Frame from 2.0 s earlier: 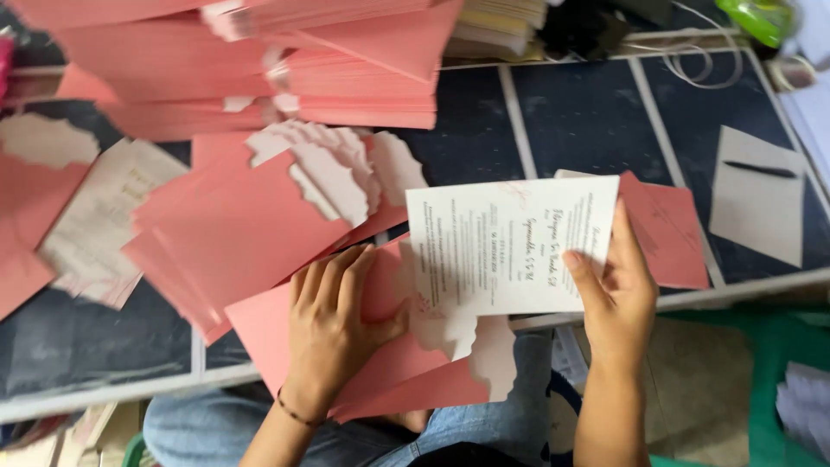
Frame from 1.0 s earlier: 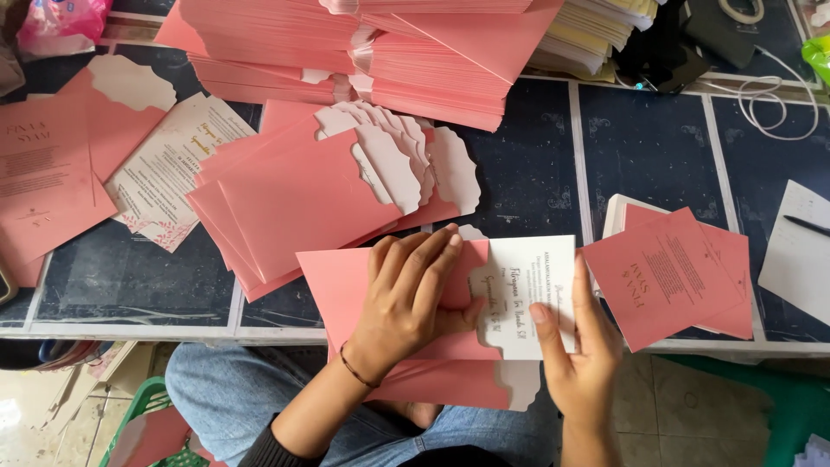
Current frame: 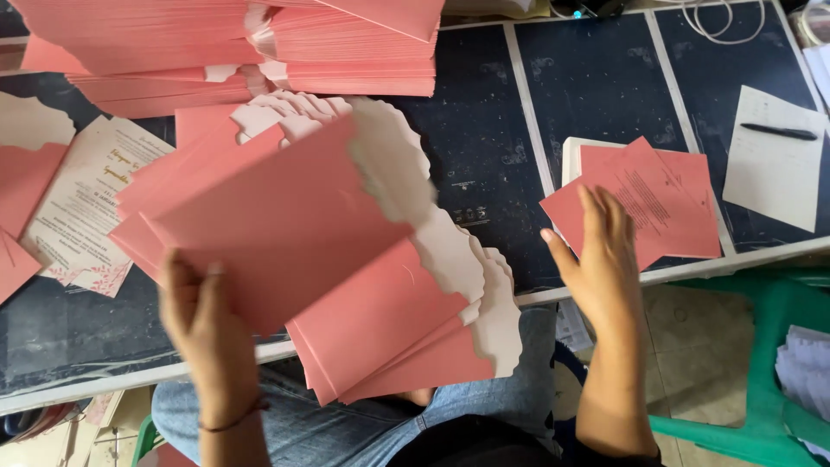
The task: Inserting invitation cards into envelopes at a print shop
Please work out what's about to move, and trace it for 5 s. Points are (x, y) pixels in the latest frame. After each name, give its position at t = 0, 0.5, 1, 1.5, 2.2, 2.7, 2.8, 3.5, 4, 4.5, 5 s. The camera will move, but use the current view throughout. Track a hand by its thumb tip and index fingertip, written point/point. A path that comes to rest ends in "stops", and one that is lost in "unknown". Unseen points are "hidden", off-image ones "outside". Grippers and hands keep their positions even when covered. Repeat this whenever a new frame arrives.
pink envelope: (292, 221) (242, 213) stops
printed invitation card: (622, 201) (594, 193) (553, 194) (552, 185) (523, 249) (525, 259) (515, 259) (476, 264) (461, 262) (442, 264) (459, 247)
pink envelope: (383, 305) (383, 305) (382, 302) (375, 313) (286, 314) (288, 321) (293, 319) (289, 325) (289, 320) (327, 305) (393, 260)
left hand: (218, 275)/(201, 245) (393, 256)/(376, 229) (417, 249)/(387, 218) (413, 245)/(396, 227) (365, 247)/(343, 221) (379, 257)/(358, 227) (377, 258)/(357, 226) (360, 260)/(336, 234) (360, 258)/(328, 228) (365, 258)/(315, 218) (310, 278)/(286, 240)
right hand: (540, 235)/(578, 188) (559, 240)/(566, 200) (620, 214)/(654, 167) (600, 226)/(671, 162) (595, 271)/(637, 204) (594, 277)/(635, 213) (587, 276)/(622, 212) (545, 266)/(569, 201) (527, 271)/(546, 208) (491, 279)/(506, 222) (450, 282)/(463, 206)

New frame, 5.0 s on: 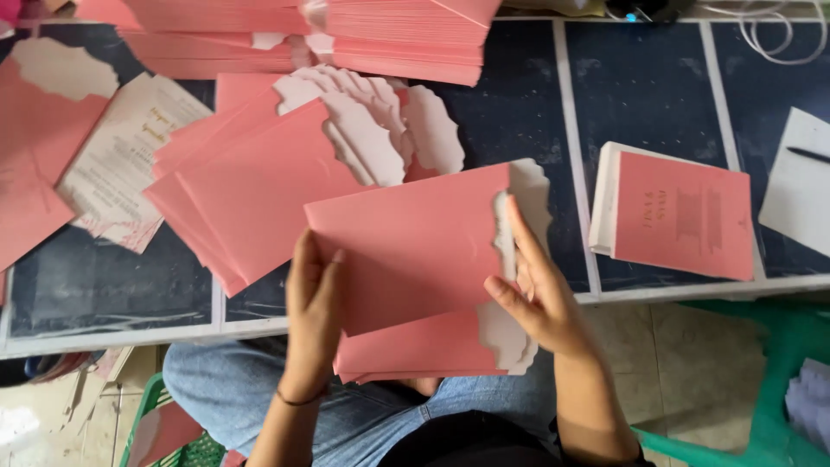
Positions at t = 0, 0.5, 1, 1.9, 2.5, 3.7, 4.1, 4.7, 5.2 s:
pink envelope: (425, 246) (284, 182) (284, 182) (284, 182) (284, 182) (284, 182) hidden hidden hidden
printed invitation card: (682, 215) (682, 216) (661, 185) (562, 251) (516, 267) (557, 252) hidden hidden hidden
pink envelope: (428, 348) (428, 348) (417, 292) (359, 283) (360, 295) (465, 254) (338, 179) (320, 175) (320, 175)
printed invitation card: hidden hidden hidden (709, 228) (709, 228) (709, 228) (709, 228) (719, 230) (756, 195)
left hand: (341, 256)/(320, 214) (275, 215)/(201, 166) (467, 277)/(450, 220) (441, 269)/(412, 203) (392, 249)/(332, 190) (399, 267)/(380, 230) (266, 216)/(267, 218) (467, 292)/(438, 225) (469, 260)/(432, 198)
right hand: (484, 275)/(506, 199) (614, 209)/(667, 195) (714, 240)/(723, 201) (625, 263)/(682, 203) (559, 271)/(602, 212) (523, 277)/(558, 211) (604, 214)/(668, 202) (615, 227)/(653, 205) (718, 270)/(757, 225)

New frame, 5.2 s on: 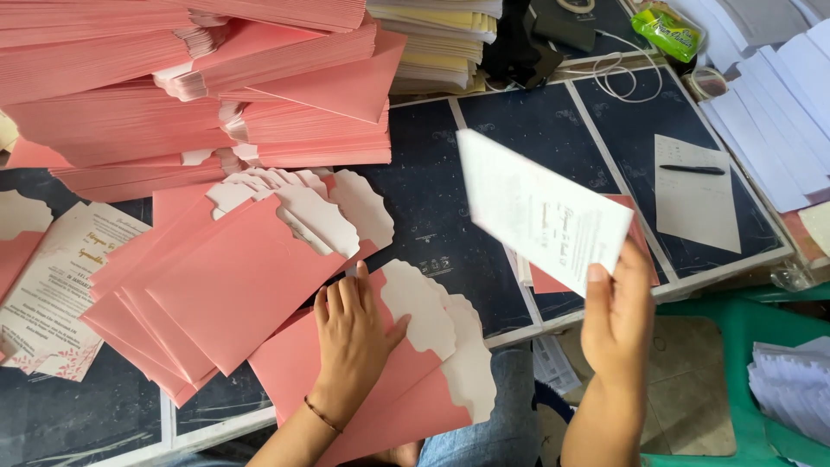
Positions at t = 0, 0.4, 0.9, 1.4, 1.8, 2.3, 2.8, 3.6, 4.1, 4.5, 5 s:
printed invitation card: (545, 214) (528, 264) (508, 265) (428, 312) (397, 321) (435, 283) (458, 278) hidden hidden hidden hidden
pink envelope: (357, 350) (372, 377) (329, 359) (259, 372) (264, 364) (324, 317) (377, 304) (215, 277) stops
printed invitation card: hidden hidden hidden (583, 241) (583, 241) (583, 241) (583, 241) (588, 238) (574, 250) (577, 251) (628, 222)
pink envelope: hidden hidden hidden (394, 396) (394, 396) (394, 396) (394, 396) (394, 396) (394, 396) (379, 358) (358, 347)
left hand: (407, 314)/(359, 266) (408, 312)/(387, 286) (358, 301)/(337, 273) (326, 302)/(300, 274) (337, 300)/(316, 275) (276, 323)/(218, 283) (313, 348)/(306, 330) (309, 313)/(275, 265) (447, 357)/(397, 281) (424, 339)/(391, 282) (388, 324)/(347, 287)
right hand: (591, 273)/(603, 231) (589, 280)/(650, 216) (573, 281)/(646, 219) (522, 299)/(557, 236) (474, 309)/(501, 243) (477, 289)/(496, 233) (444, 328)/(459, 249) (524, 250)/(557, 227) (530, 278)/(537, 243) (534, 278)/(541, 243) (681, 289)/(701, 259)

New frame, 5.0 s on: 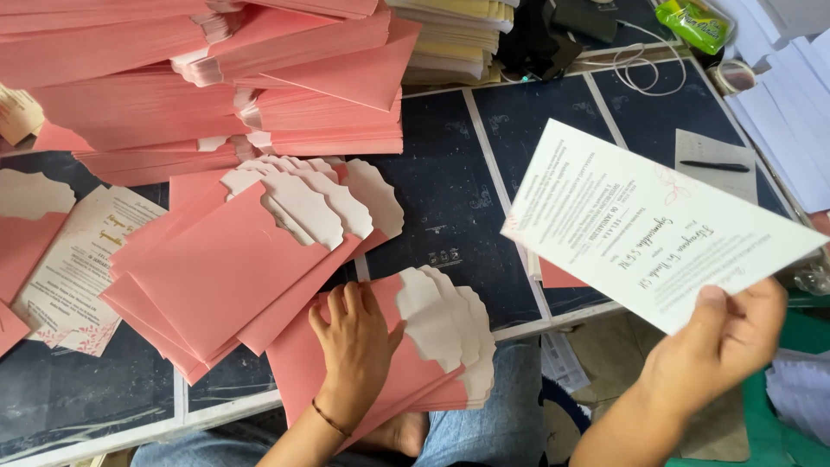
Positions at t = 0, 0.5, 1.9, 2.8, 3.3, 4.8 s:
printed invitation card: (648, 227) (542, 262) (520, 297) (452, 326) (492, 277) hidden
pink envelope: (370, 344) (368, 347) (293, 349) (312, 355) (383, 297) (230, 271)
printed invitation card: hidden (597, 214) (597, 214) (597, 214) (597, 214) (591, 237)
pink envelope: hidden hidden (412, 411) (412, 411) (412, 411) (424, 364)
left hand: (399, 322)/(360, 284) (432, 315)/(387, 265) (368, 296)/(353, 262) (398, 318)/(382, 278) (328, 324)/(274, 282) (445, 340)/(414, 286)
right hand: (702, 297)/(724, 267) (610, 280)/(619, 248) (590, 308)/(668, 261) (471, 342)/(502, 286) (481, 309)/(521, 246) (569, 268)/(571, 232)

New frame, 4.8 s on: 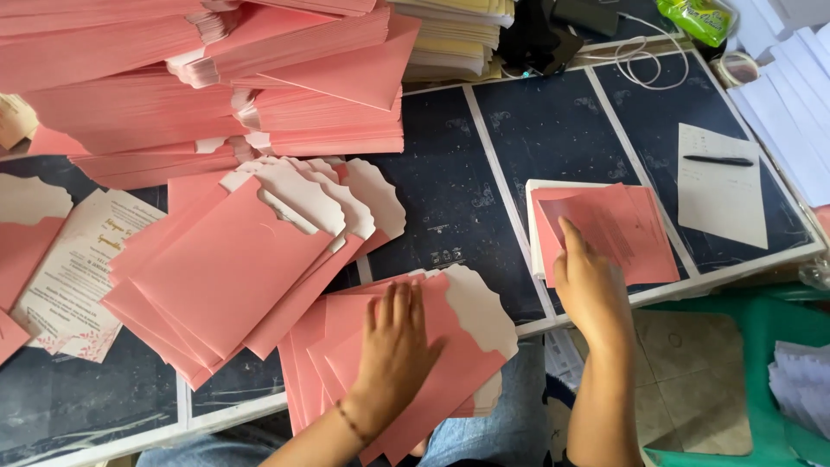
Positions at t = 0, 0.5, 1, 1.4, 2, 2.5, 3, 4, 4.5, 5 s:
printed invitation card: (590, 231) (593, 209) (533, 242) (521, 253) (532, 263) (486, 322) (443, 348) (504, 288) (497, 296) (465, 299)
pink envelope: (421, 361) (384, 348) (355, 350) (378, 349) (367, 356) (313, 361) (325, 364) (358, 295) (386, 300) (395, 307)
left hand: (443, 336)/(411, 282) (395, 294)/(393, 271) (343, 303)/(369, 274) (414, 304)/(372, 283) (399, 297)/(366, 292) (373, 292)/(340, 274) (379, 299)/(350, 276) (317, 324)/(291, 288) (338, 333)/(319, 298) (332, 340)/(333, 314)
right hand: (568, 262)/(570, 226) (680, 271)/(690, 230) (601, 254)/(655, 210) (581, 255)/(632, 216) (603, 269)/(664, 228) (573, 307)/(605, 268) (515, 331)/(537, 283) (537, 291)/(580, 233) (527, 297)/(553, 234) (467, 311)/(473, 247)

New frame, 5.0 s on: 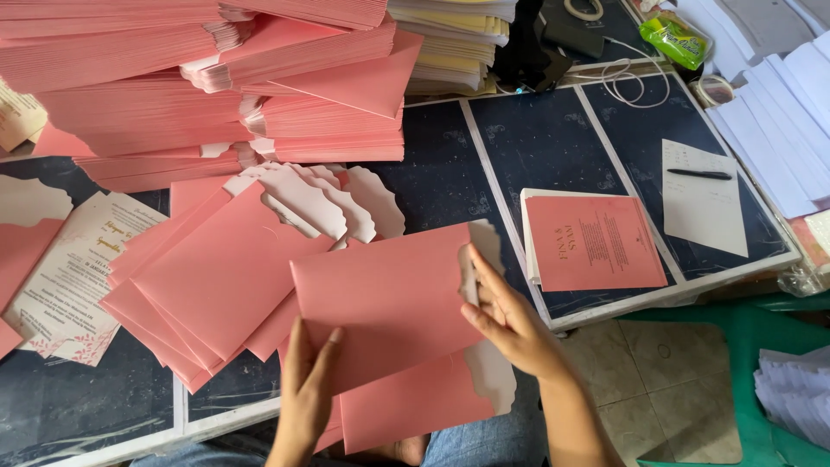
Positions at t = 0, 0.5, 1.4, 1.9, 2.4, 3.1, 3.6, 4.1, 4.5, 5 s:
pink envelope: (396, 305) (207, 264) (214, 263) stops
printed invitation card: (595, 243) (595, 243) (597, 237) (585, 241) (577, 243) (571, 237) (518, 246) (535, 249) (487, 254) (451, 291)
pink envelope: (425, 400) (425, 400) (418, 365) (402, 361) (401, 364) (401, 364) (373, 347) (369, 360) (384, 368) (329, 349)
left hand: (334, 339)/(334, 314) (153, 315)/(114, 301) (439, 328)/(413, 276) (416, 316)/(408, 285) (414, 320)/(413, 295) (416, 321)/(414, 294) (391, 303)/(373, 281) (406, 304)/(372, 299) (397, 317)/(378, 301) (388, 294)/(360, 272)
right hand: (466, 306)/(469, 247) (529, 251)/(568, 229) (530, 252)/(562, 228) (529, 267)/(552, 234) (535, 271)/(552, 237) (548, 264)/(556, 236) (578, 274)/(567, 238) (650, 257)/(676, 213) (596, 261)/(614, 228) (589, 278)/(608, 243)

